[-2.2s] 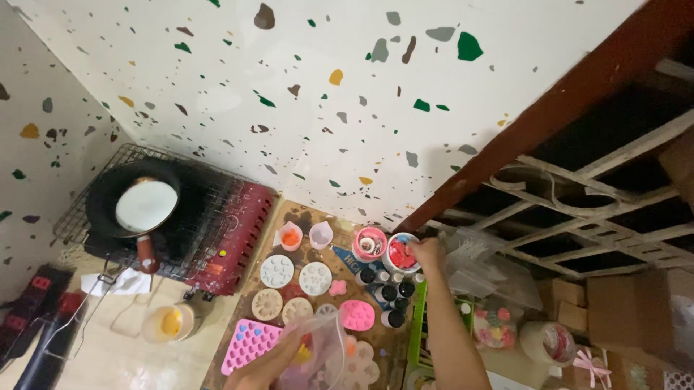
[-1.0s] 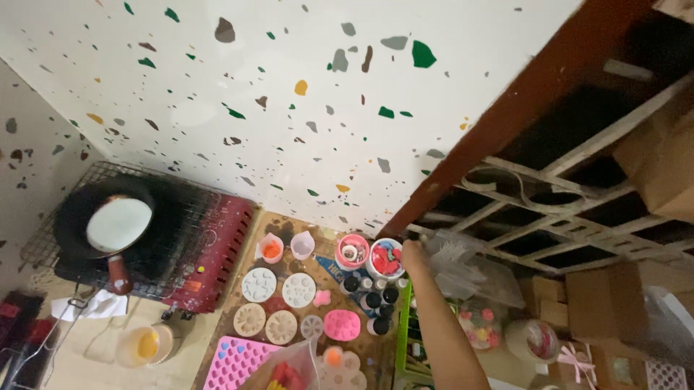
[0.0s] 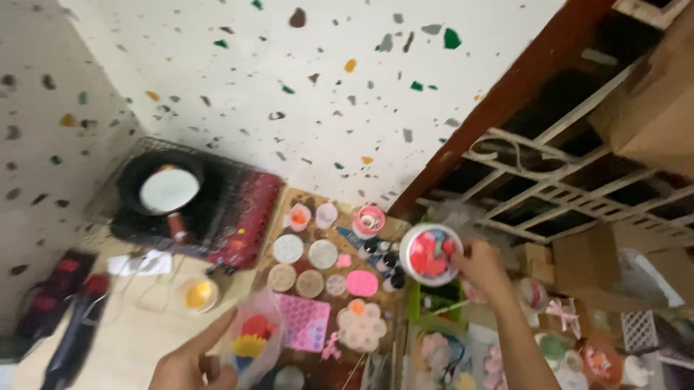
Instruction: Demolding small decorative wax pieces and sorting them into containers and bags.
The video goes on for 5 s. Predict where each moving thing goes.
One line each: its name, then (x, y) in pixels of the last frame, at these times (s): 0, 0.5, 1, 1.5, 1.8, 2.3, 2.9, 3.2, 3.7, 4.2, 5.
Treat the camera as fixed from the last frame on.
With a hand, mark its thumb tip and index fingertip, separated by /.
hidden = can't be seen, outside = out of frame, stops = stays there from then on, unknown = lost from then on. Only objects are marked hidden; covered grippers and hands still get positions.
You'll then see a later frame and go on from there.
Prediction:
white ribbed bowl: (430, 255) outside (239, 389) outside outside outside outside outside outside stops
clear plastic bag of wax pieces: (254, 339) (183, 377) (200, 371) (188, 378) (184, 387) stops
red wax piece: hidden hidden hidden hidden hidden hidden hidden hidden hidden (269, 377) outside
left hand: (223, 373)/(229, 325) outside/(177, 344) outside/(188, 353) outside/(187, 359) outside/(216, 367) outside/(210, 361) outside/(182, 357) outside/(181, 358) outside/(184, 362) outside/(189, 364) outside/(183, 361)
right hand: (451, 257)/(454, 255) (270, 378)/(279, 387) (266, 383)/(272, 377) outside outside outside/(269, 389) outside outside (239, 382)/(256, 361) (256, 378)/(268, 367) (252, 376)/(263, 362)

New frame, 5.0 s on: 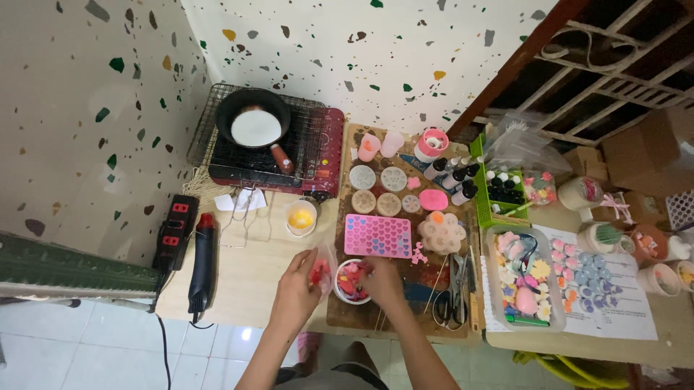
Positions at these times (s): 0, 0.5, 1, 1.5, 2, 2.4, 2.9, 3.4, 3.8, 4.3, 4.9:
white ribbed bowl: (352, 282) (352, 282) (352, 282) (352, 282) (352, 282) (352, 283) (379, 276) (387, 260) (370, 253) (359, 254) (354, 255)
flat periwinkle wax piece: hidden hidden (357, 273) (324, 265) (316, 280) (315, 282) (317, 277) (328, 280) hidden hidden hidden
left hand: (314, 288)/(315, 248) (316, 288)/(318, 249) (317, 289)/(321, 247) (324, 287)/(315, 247) (319, 288)/(312, 248) (318, 291)/(308, 249) (314, 247)/(332, 240) (332, 270)/(346, 255) (343, 270)/(344, 250) (336, 264)/(341, 246) (333, 273)/(343, 241)
right hand: (357, 270)/(363, 260) (351, 295)/(343, 279) (367, 278)/(367, 273) (335, 269)/(331, 252) (360, 293)/(368, 311) (359, 294)/(355, 298) (397, 285)/(392, 286) (389, 272)/(398, 263) (362, 265)/(392, 242) (358, 263)/(392, 239) (354, 265)/(388, 239)

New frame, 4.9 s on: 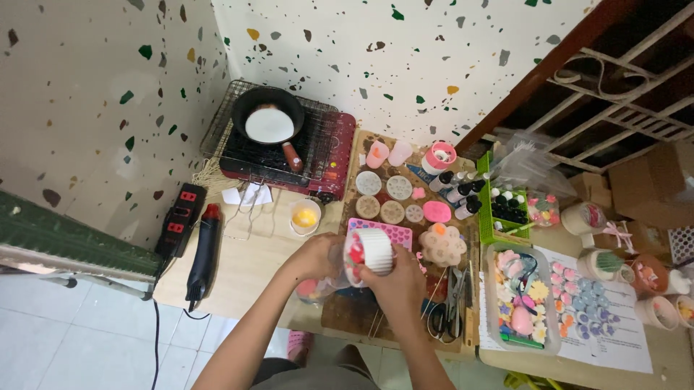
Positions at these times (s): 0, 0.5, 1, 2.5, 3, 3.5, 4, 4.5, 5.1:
white ribbed bowl: (369, 256) (372, 252) (367, 253) (370, 247) (356, 247) (353, 248) (349, 244) (339, 245) (355, 240)
left hand: (338, 275)/(350, 245) (336, 275)/(345, 239) (338, 273)/(347, 243) (333, 272)/(344, 236) (329, 267)/(339, 234) (328, 266)/(335, 241) (327, 265)/(332, 234) (328, 261)/(329, 241) (328, 260)/(334, 238)
right hand: (359, 269)/(395, 246) (360, 265)/(395, 242) (357, 266)/(386, 242) (371, 262)/(392, 241) (354, 262)/(376, 235) (347, 267)/(376, 236) (345, 266)/(371, 237) (340, 275)/(363, 241) (367, 255)/(381, 238)

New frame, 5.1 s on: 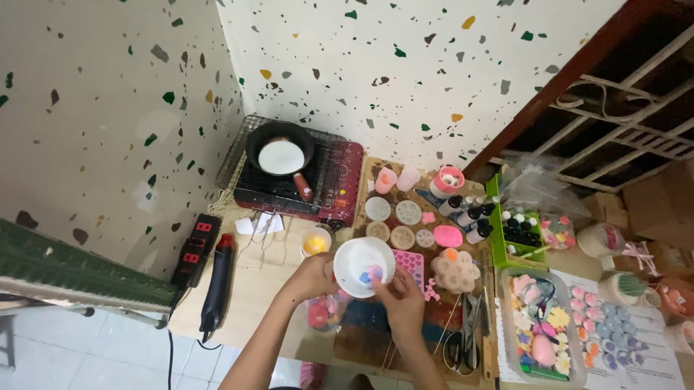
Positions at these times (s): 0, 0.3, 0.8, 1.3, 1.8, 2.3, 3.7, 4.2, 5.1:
white ribbed bowl: (363, 266) (365, 267) (360, 264) (341, 272) (360, 318) (362, 311) (372, 289) (333, 274) (356, 256)
left hand: (338, 287)/(343, 265) (332, 293)/(339, 261) (335, 297)/(338, 258) (333, 297)/(331, 269) (305, 306)/(303, 269) (306, 311)/(307, 272) (316, 310)/(317, 277) (318, 301)/(319, 267) (320, 302)/(316, 266)
right hand: (376, 282)/(390, 264) (383, 281)/(390, 266) (363, 290)/(388, 259) (349, 302)/(367, 271) (367, 334)/(365, 331) (353, 346)/(348, 310) (385, 303)/(388, 309) (333, 301)/(357, 271) (365, 280)/(372, 259)

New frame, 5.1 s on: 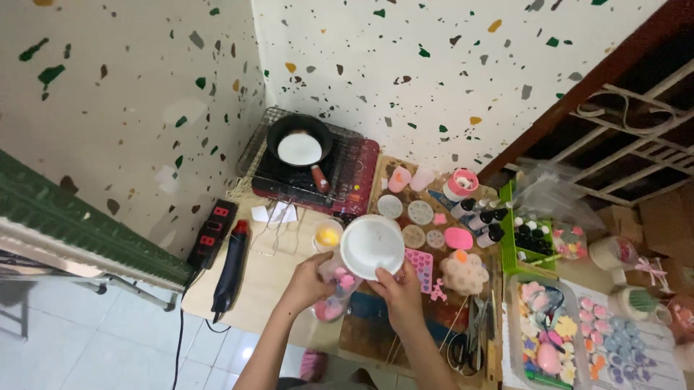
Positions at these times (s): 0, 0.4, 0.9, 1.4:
white ribbed bowl: (372, 247) (352, 269) (478, 251) (482, 241)
clear plastic bag of wax pieces: (335, 291) (336, 305) (313, 300) (310, 292)
left hand: (333, 289)/(331, 255) (333, 287)/(335, 263) (296, 305)/(299, 278) (302, 297)/(304, 271)
right hand: (379, 271)/(387, 252) (359, 297)/(377, 268) (486, 272)/(489, 259) (476, 270)/(505, 249)

